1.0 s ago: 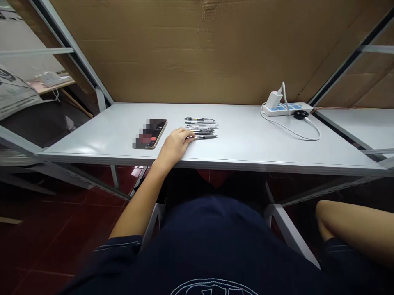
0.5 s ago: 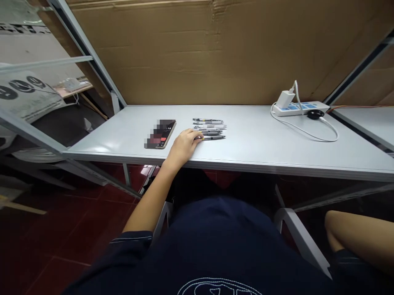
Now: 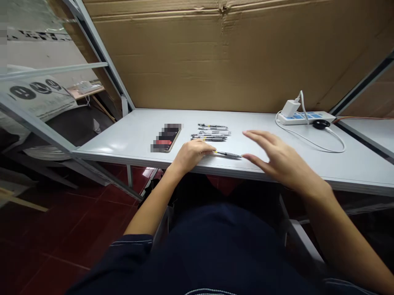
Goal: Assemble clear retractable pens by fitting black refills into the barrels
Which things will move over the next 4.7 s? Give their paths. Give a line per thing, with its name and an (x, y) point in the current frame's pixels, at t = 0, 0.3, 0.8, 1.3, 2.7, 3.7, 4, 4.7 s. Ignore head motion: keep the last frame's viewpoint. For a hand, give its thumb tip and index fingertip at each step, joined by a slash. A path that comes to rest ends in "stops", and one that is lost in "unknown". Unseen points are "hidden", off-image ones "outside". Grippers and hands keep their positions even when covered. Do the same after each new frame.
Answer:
clear retractable pen: (220, 153) (227, 146) (241, 149) (241, 145) (236, 150) (238, 150) (238, 151) (235, 149)
left hand: (210, 149)/(215, 152) (219, 149)/(225, 149) (241, 153)/(240, 151) (244, 149)/(238, 151) (237, 154)/(233, 153) (237, 155)/(238, 149) (237, 154)/(237, 150) (235, 152)/(230, 153)
right hand: (244, 159)/(240, 141) (240, 151)/(232, 151) (250, 145)/(245, 150) (251, 149)/(248, 143) (248, 154)/(249, 150) (247, 153)/(247, 151) (247, 155)/(248, 150) (248, 151)/(247, 150)

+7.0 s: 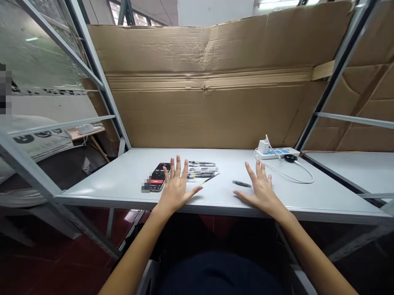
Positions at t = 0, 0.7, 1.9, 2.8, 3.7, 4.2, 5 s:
clear retractable pen: hidden hidden (189, 184) (199, 181) (212, 184) (210, 186) (219, 187)
dark pen grip section: (241, 184) (241, 184) (241, 184) (241, 184) (246, 180) (248, 178) (232, 186)
black pen refill: (210, 178) (210, 178) (204, 183) (209, 183) (218, 184) (216, 185) hidden
left hand: (201, 186)/(187, 160) (194, 182)/(194, 170) (192, 182)/(196, 183) (203, 183)/(212, 182) (220, 187)/(227, 187) (218, 186)/(220, 188) (218, 188)/(221, 190)
right hand: (235, 189)/(245, 163) (237, 191)/(235, 178) (234, 181)/(230, 174) (229, 186)/(221, 188) (226, 183)/(226, 174) (240, 179)/(238, 174) (235, 187)/(230, 186)

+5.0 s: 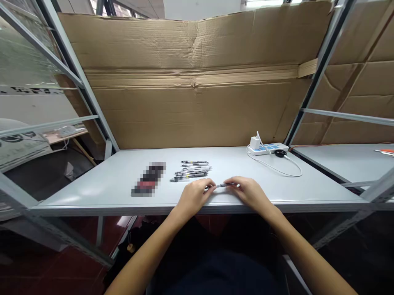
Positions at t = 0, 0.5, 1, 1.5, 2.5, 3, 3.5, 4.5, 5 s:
clear retractable pen: (213, 187) (214, 188) (213, 191) (199, 177) stops
clear retractable pen: (188, 178) (188, 178) (188, 178) (188, 178) (214, 195) (214, 190) (213, 190) (212, 187) (212, 186)
left hand: (213, 188)/(215, 190) (213, 189)/(215, 186) (220, 187)/(224, 177) (184, 183)/(187, 184) (207, 195)/(215, 195) (208, 190)/(215, 188) (207, 189)/(213, 189) (203, 187)/(210, 187) (202, 186)/(210, 187)
right hand: (230, 185)/(224, 185) (226, 190)/(221, 188) (217, 194)/(217, 198) (220, 193)/(219, 196) (220, 197)/(215, 189) (223, 191)/(220, 192) (222, 188)/(227, 197) (226, 185)/(226, 190) (227, 184)/(223, 186)

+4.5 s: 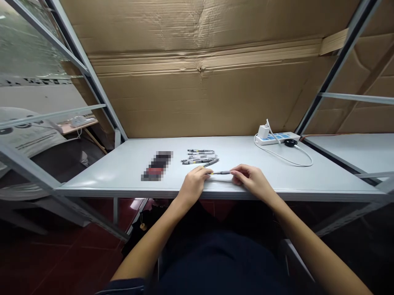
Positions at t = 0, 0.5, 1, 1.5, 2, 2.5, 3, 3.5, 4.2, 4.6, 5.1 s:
clear retractable pen: (206, 166) (206, 166) (206, 166) (206, 166) (206, 166) (203, 169) (209, 174) (212, 170) (215, 175) stops
clear retractable pen: (217, 173) (217, 172) (218, 170) (216, 176) (209, 176) (197, 144) (198, 150) stops
left hand: (207, 174)/(215, 174) (207, 173)/(214, 174) (211, 175)/(213, 172) (211, 174)/(212, 175) (209, 176)/(211, 176) (197, 173)/(200, 173) (195, 172)/(201, 172) (199, 172)/(205, 171) (200, 178)/(209, 179) (201, 177)/(209, 181) (205, 175)/(209, 174)
right hand: (231, 172)/(230, 177) (232, 171)/(228, 173) (236, 166)/(235, 167) (229, 180)/(226, 178) (225, 175)/(230, 187) (201, 138)/(203, 140) (208, 147)/(206, 148) (226, 170)/(224, 172) (230, 175)/(231, 179) (231, 175)/(231, 177) (231, 172)/(233, 178)

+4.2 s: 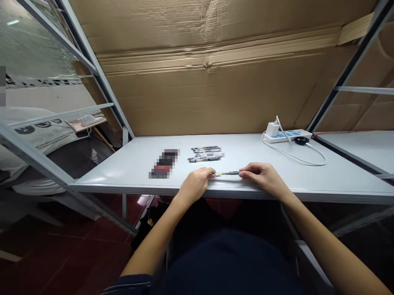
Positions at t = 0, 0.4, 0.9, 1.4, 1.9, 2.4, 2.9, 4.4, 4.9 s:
left hand: (208, 176)/(216, 177) (208, 175)/(217, 179) (213, 173)/(216, 172) (214, 174)/(215, 170) (214, 171)/(212, 178) (216, 174)/(213, 181) (217, 175)/(214, 180) (219, 176)/(216, 173) (234, 173)/(227, 176)
right hand: (239, 173)/(239, 177) (240, 173)/(240, 175) (240, 170)/(241, 176) (239, 173)/(238, 172) (236, 179)/(233, 175) (233, 179)/(229, 180) (234, 179)/(230, 181) (237, 176)/(228, 174) (238, 170)/(240, 176)

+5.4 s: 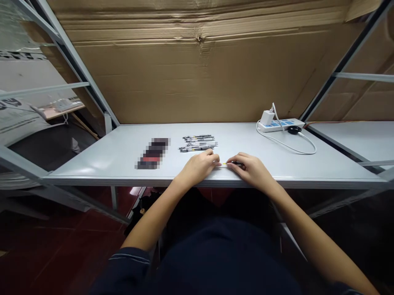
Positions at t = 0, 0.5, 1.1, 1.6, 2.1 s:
clear retractable pen: (215, 165) (187, 157) (190, 157) stops
dark pen grip section: (237, 165) (241, 159) (232, 143) (248, 150) (250, 157)
black pen refill: (223, 165) (207, 159) (208, 160) (210, 155) (211, 152)
left hand: (217, 163)/(216, 166) (193, 157)/(191, 159) (195, 157)/(197, 157) (196, 156)/(196, 158) (199, 159)/(197, 143)
right hand: (230, 165)/(227, 166) (234, 158)/(231, 160) (221, 149)/(222, 146) (244, 156)/(239, 153) (244, 162)/(243, 145)

